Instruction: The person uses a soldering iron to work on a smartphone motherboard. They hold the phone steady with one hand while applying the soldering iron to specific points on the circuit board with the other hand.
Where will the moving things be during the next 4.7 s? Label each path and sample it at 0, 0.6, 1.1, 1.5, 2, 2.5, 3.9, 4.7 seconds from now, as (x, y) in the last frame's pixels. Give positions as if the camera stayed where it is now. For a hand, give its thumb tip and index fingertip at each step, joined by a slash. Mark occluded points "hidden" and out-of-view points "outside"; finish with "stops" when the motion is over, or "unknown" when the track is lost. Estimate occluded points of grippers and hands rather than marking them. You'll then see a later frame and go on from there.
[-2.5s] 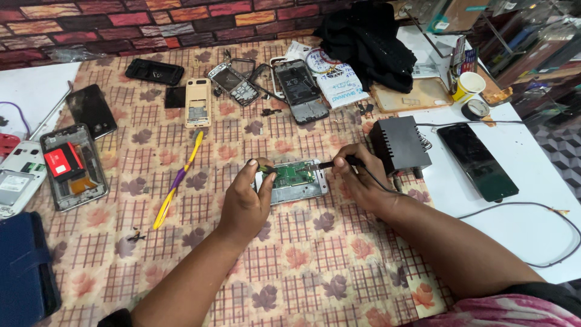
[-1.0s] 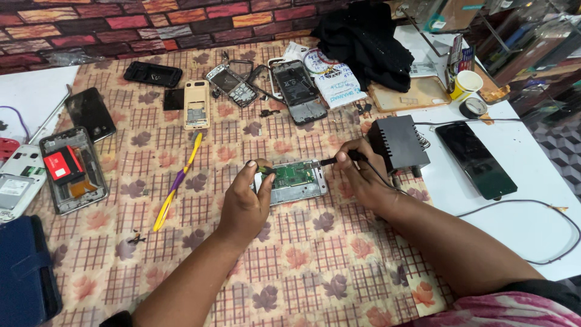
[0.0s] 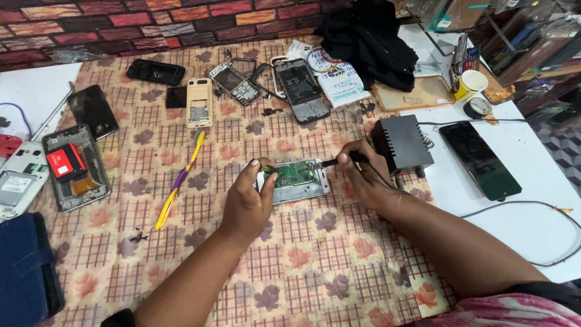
black soldering iron: (335, 161) (341, 156) (346, 155) (344, 155) (342, 159) (341, 158) (341, 159) (333, 167)
right hand: (342, 157)/(343, 156) (349, 149)/(348, 149) (352, 146)/(352, 147) (349, 146)/(350, 147) (348, 154)/(349, 154) (348, 149)/(349, 150) (345, 150)/(346, 151) (336, 166)/(344, 164)

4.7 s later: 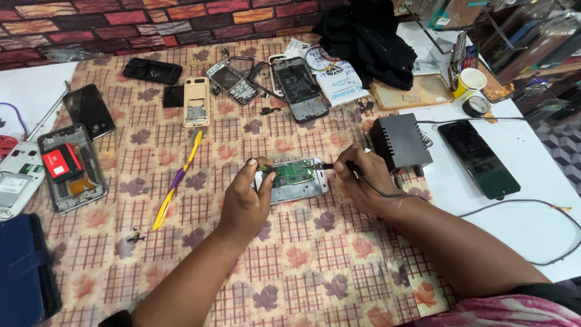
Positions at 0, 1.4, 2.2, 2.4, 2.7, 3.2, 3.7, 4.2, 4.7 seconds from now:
right hand: (336, 165)/(344, 163) (345, 153)/(348, 152) (343, 154)/(346, 154) (343, 154)/(346, 154) (344, 155)/(346, 155) (342, 154)/(345, 154) (341, 157)/(345, 155) (341, 157)/(345, 155) (340, 159)/(342, 159)

